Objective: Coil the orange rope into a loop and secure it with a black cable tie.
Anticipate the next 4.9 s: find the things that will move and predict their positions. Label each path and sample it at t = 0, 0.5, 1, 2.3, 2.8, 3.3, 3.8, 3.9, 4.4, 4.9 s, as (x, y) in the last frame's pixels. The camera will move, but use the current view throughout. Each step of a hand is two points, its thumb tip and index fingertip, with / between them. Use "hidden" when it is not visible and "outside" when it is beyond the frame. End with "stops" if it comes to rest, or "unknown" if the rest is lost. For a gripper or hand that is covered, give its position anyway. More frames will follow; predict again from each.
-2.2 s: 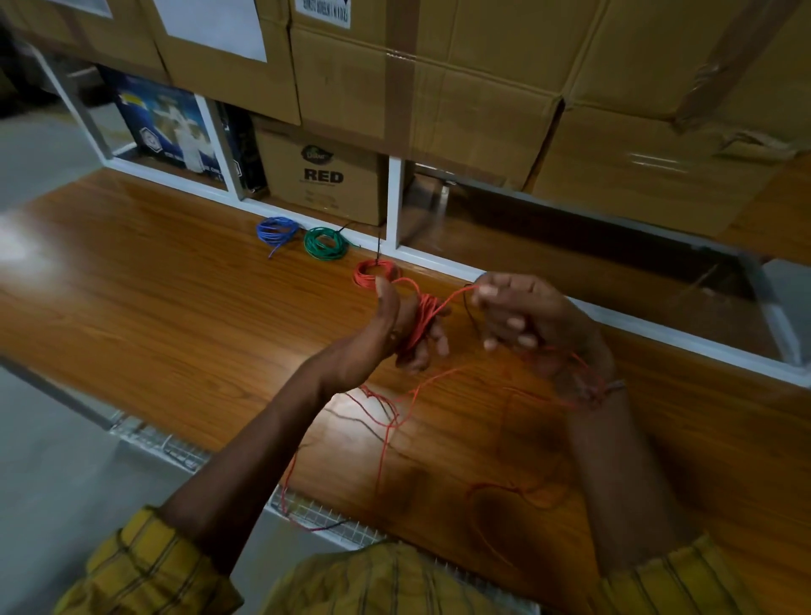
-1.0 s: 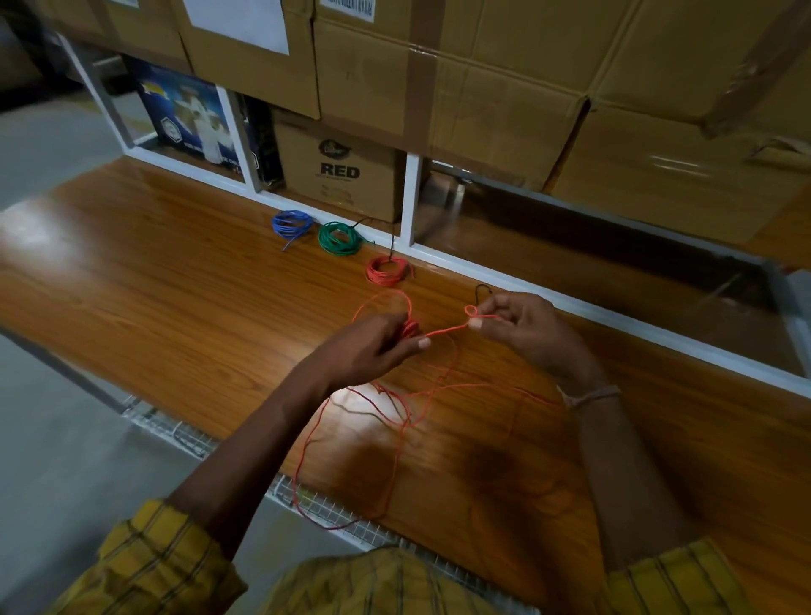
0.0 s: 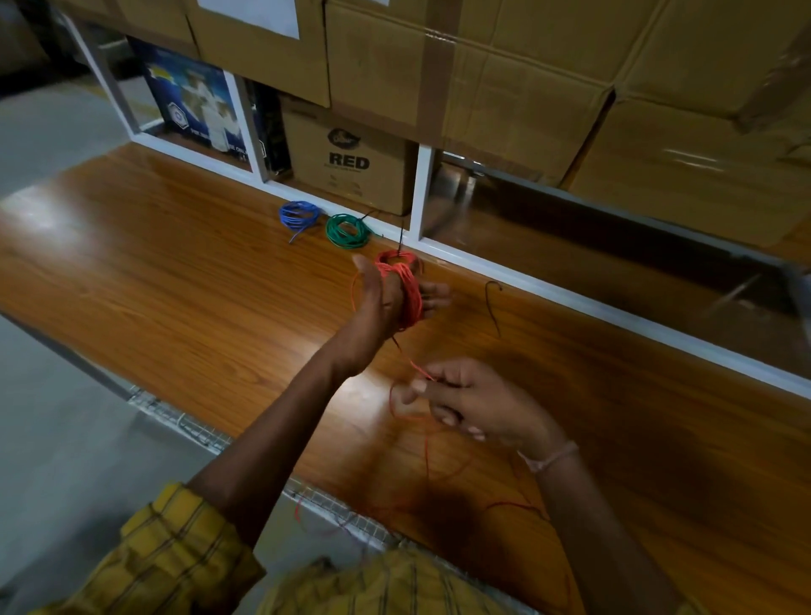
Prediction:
orange rope: (408, 298) (423, 338) (406, 284) (430, 323) (426, 298) (417, 297) (422, 291) (418, 281) (429, 301) (411, 283)
left hand: (371, 247)/(440, 278) (400, 273)/(462, 356) (381, 235)/(439, 270) (414, 295)/(433, 352) (353, 235)/(475, 299) (452, 316)/(431, 326) (402, 258)/(415, 295) (394, 248)/(408, 281) (407, 264)/(419, 293) (405, 256)/(434, 289)
right hand: (418, 378)/(410, 397) (510, 272)/(498, 280) (421, 377)/(416, 406) (493, 309)/(479, 320) (456, 327)/(448, 344) (453, 373)/(456, 376) (493, 330)/(467, 359) (487, 339)/(465, 365) (473, 322)/(461, 344) (410, 377)/(415, 397)

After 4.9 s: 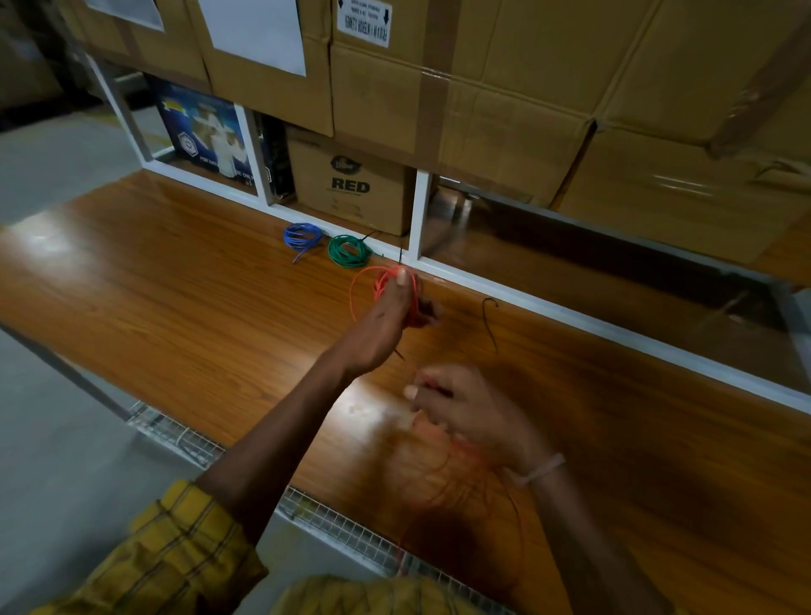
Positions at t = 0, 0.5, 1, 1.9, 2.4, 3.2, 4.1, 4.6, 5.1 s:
orange rope: (411, 298) (446, 348) (428, 273) (438, 325) (407, 295) (392, 295) (386, 292) (409, 337) (424, 342)
left hand: (405, 272)/(432, 303) (439, 326)/(443, 361) (394, 241)/(424, 254) (442, 326)/(446, 352) (394, 257)/(423, 256) (418, 318)/(408, 319) (379, 258)/(411, 274) (428, 351)/(411, 353) (435, 347)/(427, 364)
right hand: (410, 387)/(415, 407) (468, 342)/(465, 341) (445, 354)/(434, 372) (489, 312)/(481, 321) (426, 347)/(449, 362) (464, 328)/(455, 337) (412, 388)/(414, 396) (468, 345)/(476, 344) (457, 305)/(457, 317)

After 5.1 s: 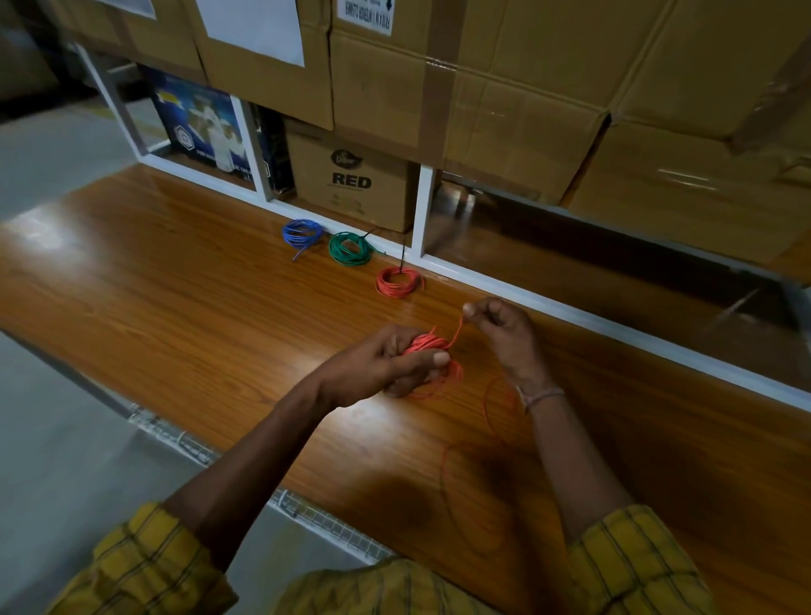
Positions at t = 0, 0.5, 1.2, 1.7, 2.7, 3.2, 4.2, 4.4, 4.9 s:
orange rope: (428, 347) (400, 309) (420, 304) (393, 300) (389, 303) (402, 338) (365, 339) (351, 308) (312, 291)
left hand: (441, 354)/(432, 373) (348, 257)/(430, 284) (414, 283)/(447, 309) (426, 333)/(407, 322) (382, 278)/(422, 310) (349, 274)/(437, 360) (320, 276)/(388, 362) (262, 254)/(377, 320) (294, 266)/(348, 316)
right hand: (463, 308)/(462, 321) (406, 386)/(420, 401) (441, 351)/(436, 362) (445, 364)/(436, 354) (431, 370)/(425, 384) (445, 324)/(440, 337) (417, 307)/(423, 320) (392, 314)/(386, 322) (345, 354)/(349, 369)

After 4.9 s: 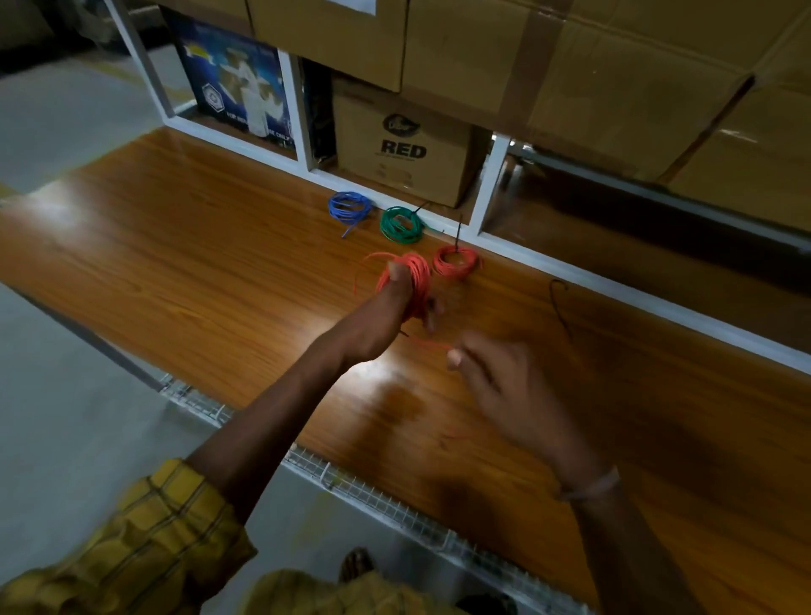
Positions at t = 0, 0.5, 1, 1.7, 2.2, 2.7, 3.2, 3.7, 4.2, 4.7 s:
orange rope: (413, 281) (425, 331) (420, 315) (484, 353) (554, 333) (594, 343) (565, 341) (542, 323) (537, 327) (556, 353)
black cable tie: (555, 303) (555, 303) (555, 303) (555, 303) (555, 303) (555, 303) (555, 303) (549, 296) (594, 275) (584, 339)
left hand: (404, 255)/(440, 307) (346, 270)/(466, 339) (401, 277)/(442, 325) (484, 324)/(483, 375) (561, 300)/(545, 358) (606, 319)/(593, 318) (573, 313)/(558, 318) (542, 296)/(530, 303) (544, 293)/(530, 306) (574, 317)/(556, 322)
right hand: (453, 353)/(456, 369) (472, 315)/(468, 317) (432, 365)/(440, 374) (503, 353)/(517, 351) (580, 340)/(594, 338) (631, 322)/(629, 333) (583, 318)/(585, 324) (549, 314)/(551, 315) (623, 294)/(619, 292) (613, 331)/(617, 333)

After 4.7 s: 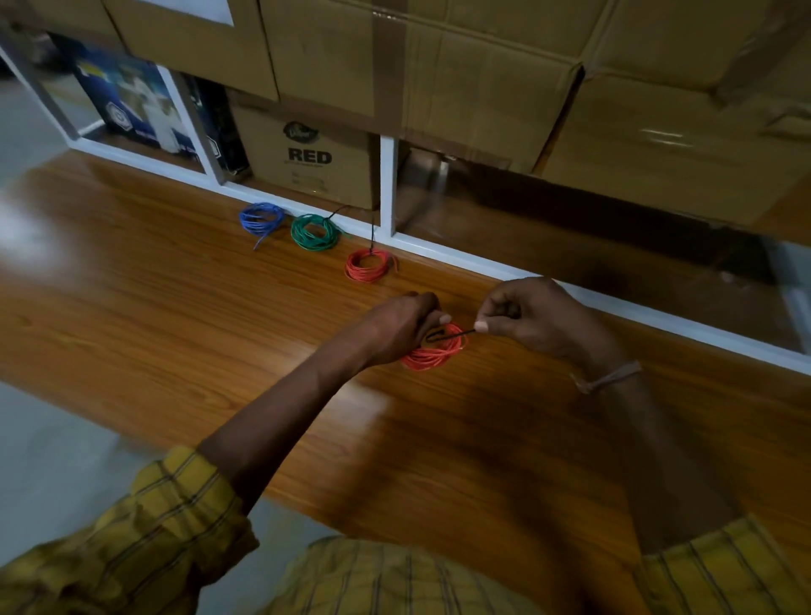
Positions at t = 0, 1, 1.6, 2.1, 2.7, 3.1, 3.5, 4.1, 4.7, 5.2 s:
orange rope: (435, 350) (429, 315) (438, 324) (447, 322) (455, 333) (454, 327) (461, 315) (469, 319) stops
black cable tie: (454, 335) (453, 310) (475, 287) (484, 260) (494, 291) (493, 294) (487, 252) stops
left hand: (446, 313)/(436, 319) (437, 292)/(439, 277) (441, 280)/(440, 285) (448, 261)/(453, 271) (451, 285)/(472, 273) (456, 276)/(465, 276) (458, 249)/(474, 255) (463, 254)/(474, 251) (465, 253)/(474, 245) (470, 261)/(479, 245)
right hand: (477, 325)/(480, 326) (460, 315)/(465, 310) (480, 281)/(481, 274) (490, 263)/(476, 275) (517, 243)/(510, 250) (521, 240)/(509, 249) (498, 260)/(492, 284) (493, 259)/(480, 266) stops

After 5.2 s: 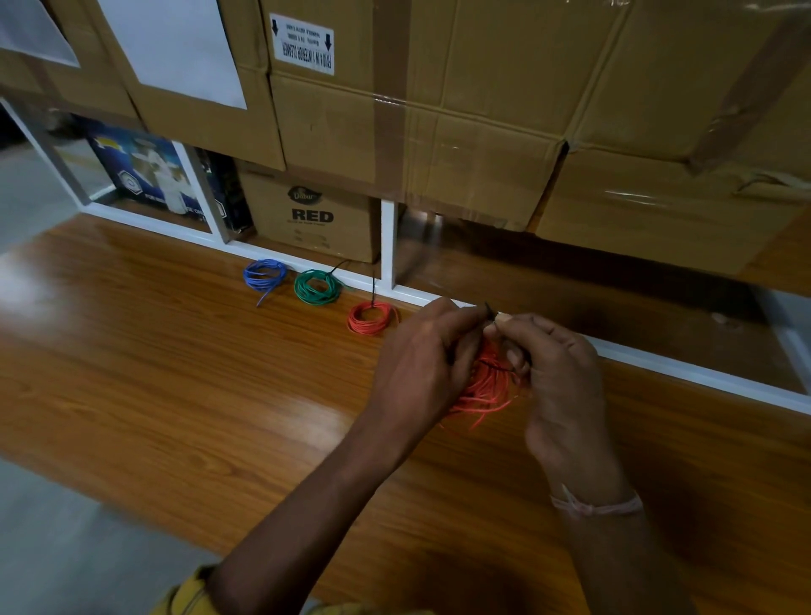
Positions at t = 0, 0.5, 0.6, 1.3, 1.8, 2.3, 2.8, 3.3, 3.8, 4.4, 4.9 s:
orange rope: (484, 383) (484, 384) (483, 384) (482, 382) (475, 386) (473, 384) (476, 383) (472, 381) (461, 389) (448, 392) (449, 388)
black cable tie: (489, 313) (489, 317) (487, 315) (488, 315) (480, 312) (475, 310) (481, 313) (482, 319) (479, 342) (472, 329) (481, 310)
left hand: (477, 325)/(484, 308) (476, 319)/(483, 316) (473, 319)/(481, 313) (472, 324)/(483, 309) (470, 321)/(484, 319) (469, 319)/(481, 314) (468, 325)/(478, 314) (466, 324)/(476, 307) (465, 332)/(475, 320) (466, 339)/(470, 350) (460, 346)/(464, 353)
right hand: (499, 318)/(485, 333) (501, 323)/(490, 330) (499, 322)/(489, 327) (496, 321)/(486, 329) (496, 317)/(486, 326) (484, 322)/(479, 325) (490, 318)/(479, 329) (492, 325)/(484, 336) (490, 301)/(485, 301) (485, 299)/(478, 307) (483, 306)/(469, 309)

